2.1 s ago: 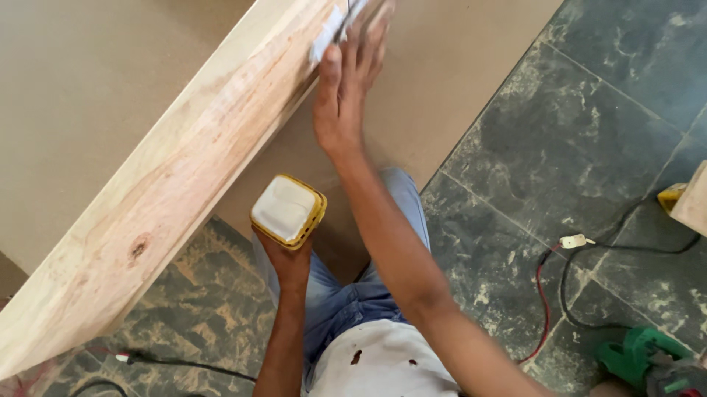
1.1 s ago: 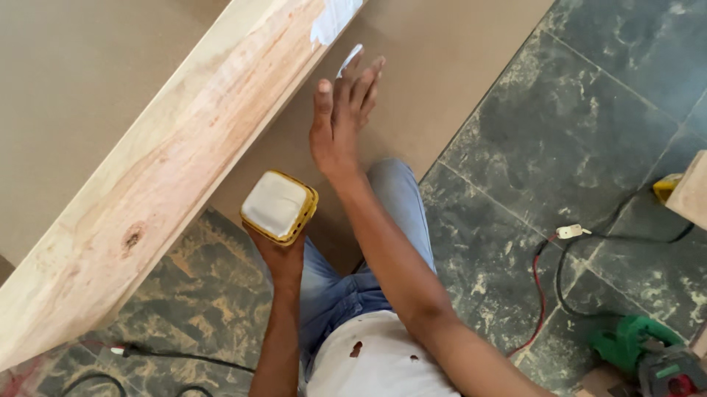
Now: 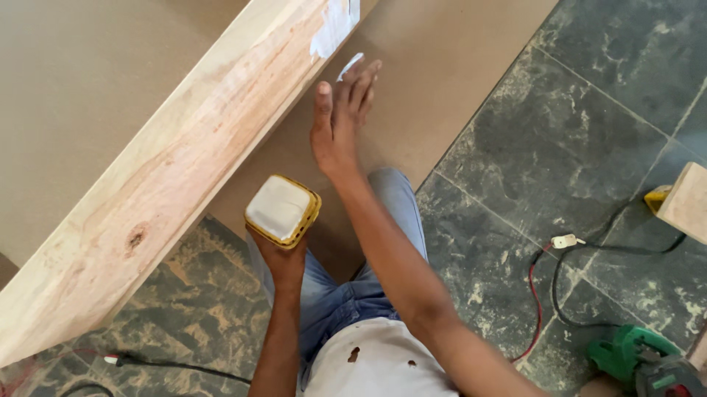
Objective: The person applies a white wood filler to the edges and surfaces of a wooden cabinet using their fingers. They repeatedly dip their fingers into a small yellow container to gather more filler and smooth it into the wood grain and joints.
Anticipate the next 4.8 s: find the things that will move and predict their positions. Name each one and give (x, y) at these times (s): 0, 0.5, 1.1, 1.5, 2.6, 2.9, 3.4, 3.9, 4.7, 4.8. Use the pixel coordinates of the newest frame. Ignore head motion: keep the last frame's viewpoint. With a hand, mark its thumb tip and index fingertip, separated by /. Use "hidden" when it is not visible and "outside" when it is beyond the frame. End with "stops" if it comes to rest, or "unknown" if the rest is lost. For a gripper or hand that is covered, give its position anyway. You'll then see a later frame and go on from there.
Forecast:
small yellow container of white filler: (283, 212) (280, 214) (308, 276) (295, 287) (237, 238) (249, 228) (254, 227) (254, 228) (252, 234) (252, 235)
left hand: (308, 225)/(258, 207) (305, 231)/(255, 212) (341, 290)/(276, 270) (331, 289)/(260, 292) (270, 247)/(209, 240) (277, 241)/(221, 228) (283, 240)/(224, 228) (286, 239)/(225, 231) stops
right hand: (323, 84)/(355, 46) (333, 80)/(363, 40) (333, 340)/(308, 283) (338, 346)/(301, 299) (281, 92)/(323, 34) (293, 66)/(338, 18) (313, 80)/(348, 42) (309, 43)/(343, 3) (274, 67)/(320, 26) (280, 69)/(325, 30)

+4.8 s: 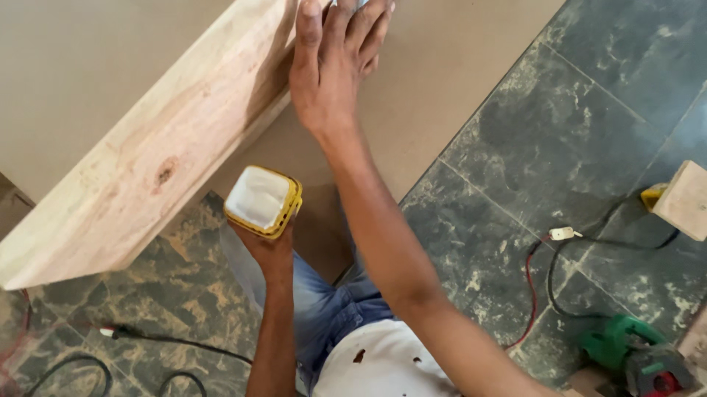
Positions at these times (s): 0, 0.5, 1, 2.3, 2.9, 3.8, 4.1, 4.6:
small yellow container of white filler: (262, 202) (264, 205) (263, 207) (264, 205) (263, 204) (265, 216) stops
left hand: (295, 212)/(235, 200) (298, 214)/(237, 202) (297, 217)/(238, 204) (296, 216)/(237, 205) (299, 215)/(237, 203) (296, 225)/(239, 214) stops
right hand: (310, 19)/outside (309, 43)/(351, 5) (294, 69)/(342, 36) (333, 44)/(351, 24) (323, 16)/outside (297, 38)/outside (307, 50)/(355, 9) (333, 39)/(366, 5)

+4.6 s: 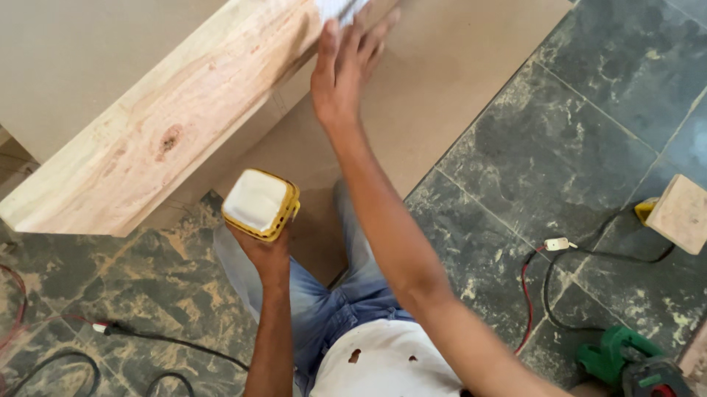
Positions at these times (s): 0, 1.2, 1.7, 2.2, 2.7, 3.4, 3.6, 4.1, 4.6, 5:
small yellow container of white filler: (260, 204) (267, 203) (286, 191) (299, 189) (295, 177) (268, 195) (246, 211) (236, 216) (240, 213) (242, 212)
left hand: (290, 216)/(233, 203) (294, 218)/(239, 201) (314, 212)/(256, 190) (331, 210)/(270, 179) (325, 192)/(268, 173) (296, 206)/(240, 197) (277, 221)/(220, 214) (268, 222)/(209, 217) (273, 221)/(213, 215) (274, 221)/(215, 213)
right hand: (330, 34)/(362, 7) (341, 75)/(351, 58) (305, 216)/(301, 162) (307, 243)/(299, 183) (333, 212)/(323, 166) (312, 124)/(328, 80) (300, 62)/(338, 22) (279, 61)/(322, 22) (278, 45)/(319, 12) (268, 60)/(321, 23)

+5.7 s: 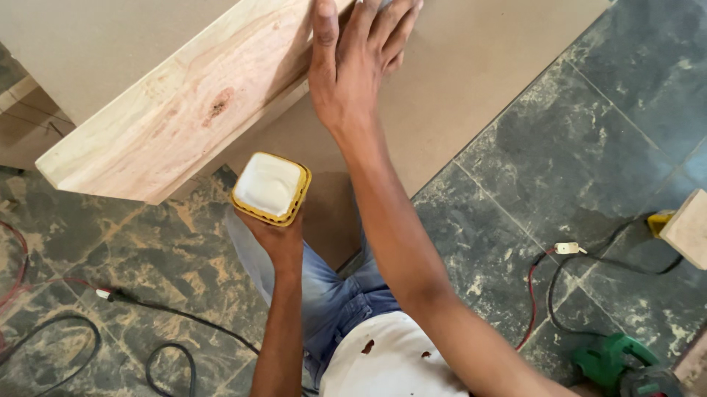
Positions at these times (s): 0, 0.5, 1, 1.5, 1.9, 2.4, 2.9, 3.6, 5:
small yellow container of white filler: (271, 189) (271, 191) (270, 194) (274, 191) (279, 187) (268, 195) (265, 204) (361, 191) (293, 177)
left hand: (304, 200)/(247, 189) (304, 201)/(245, 192) (302, 206)/(244, 195) (305, 203)/(248, 191) (307, 205)/(253, 192) (299, 207)/(243, 190) (293, 226)/(239, 202) (388, 217)/(337, 185) (322, 196)/(267, 173)
right hand: (326, 21)/outside (334, 54)/(375, 13) (324, 58)/(369, 24) (352, 11)/outside (360, 48)/(389, 27) (350, 55)/(385, 26) (350, 93)/(360, 76) (396, 233)/(410, 175) (354, 214)/(356, 166)

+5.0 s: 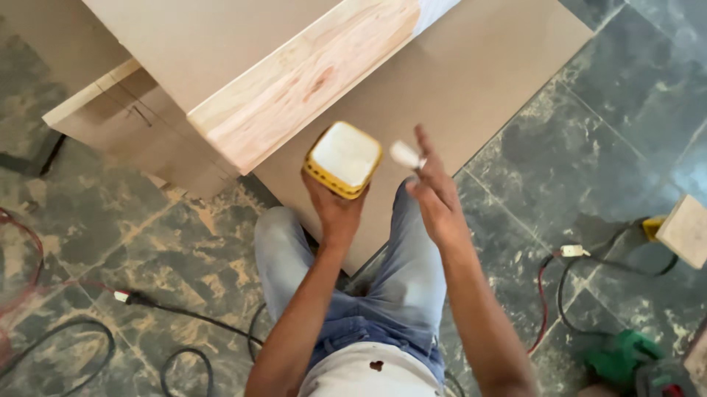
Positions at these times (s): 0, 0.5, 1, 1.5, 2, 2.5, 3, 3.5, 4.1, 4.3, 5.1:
small yellow container of white filler: (342, 160) (290, 178) (297, 177) (300, 180) (296, 179) (295, 180) (296, 178) (295, 180) (284, 182) (284, 181) (277, 192)
left hand: (368, 179)/(319, 156) (323, 191)/(269, 176) (327, 192)/(275, 175) (327, 195)/(279, 178) (326, 196)/(273, 178) (324, 196)/(275, 180) (324, 194)/(272, 177) (326, 196)/(273, 177) (314, 200)/(258, 182) (314, 200)/(259, 181) (309, 208)/(255, 190)
right hand: (412, 185)/(411, 144) (366, 39)/(424, 9) (379, 34)/(428, 4) (388, 58)/(416, 34) (375, 38)/(415, 9) (368, 44)/(401, 20) (386, 72)/(411, 45) (396, 63)/(413, 42) (367, 79)/(395, 52) (371, 72)/(398, 46) (396, 34)/(429, 10)

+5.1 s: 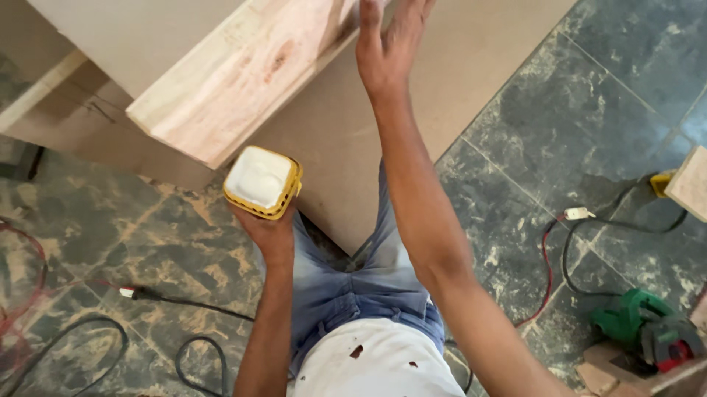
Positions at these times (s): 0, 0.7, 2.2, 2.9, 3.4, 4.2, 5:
small yellow container of white filler: (262, 182) (263, 186) (188, 217) (233, 185) (302, 182) (319, 173) (298, 167)
left hand: (297, 196)/(239, 182) (297, 198)/(239, 183) (228, 220)/(162, 216) (273, 202)/(206, 189) (334, 206)/(279, 176) (344, 193)/(290, 160) (329, 177)/(274, 160)
right hand: outside (381, 80)/(425, 33) (285, 117)/(311, 56) (269, 157)/(285, 100) (318, 227)/(303, 179) (321, 236)/(320, 173) (364, 162)/(372, 111)

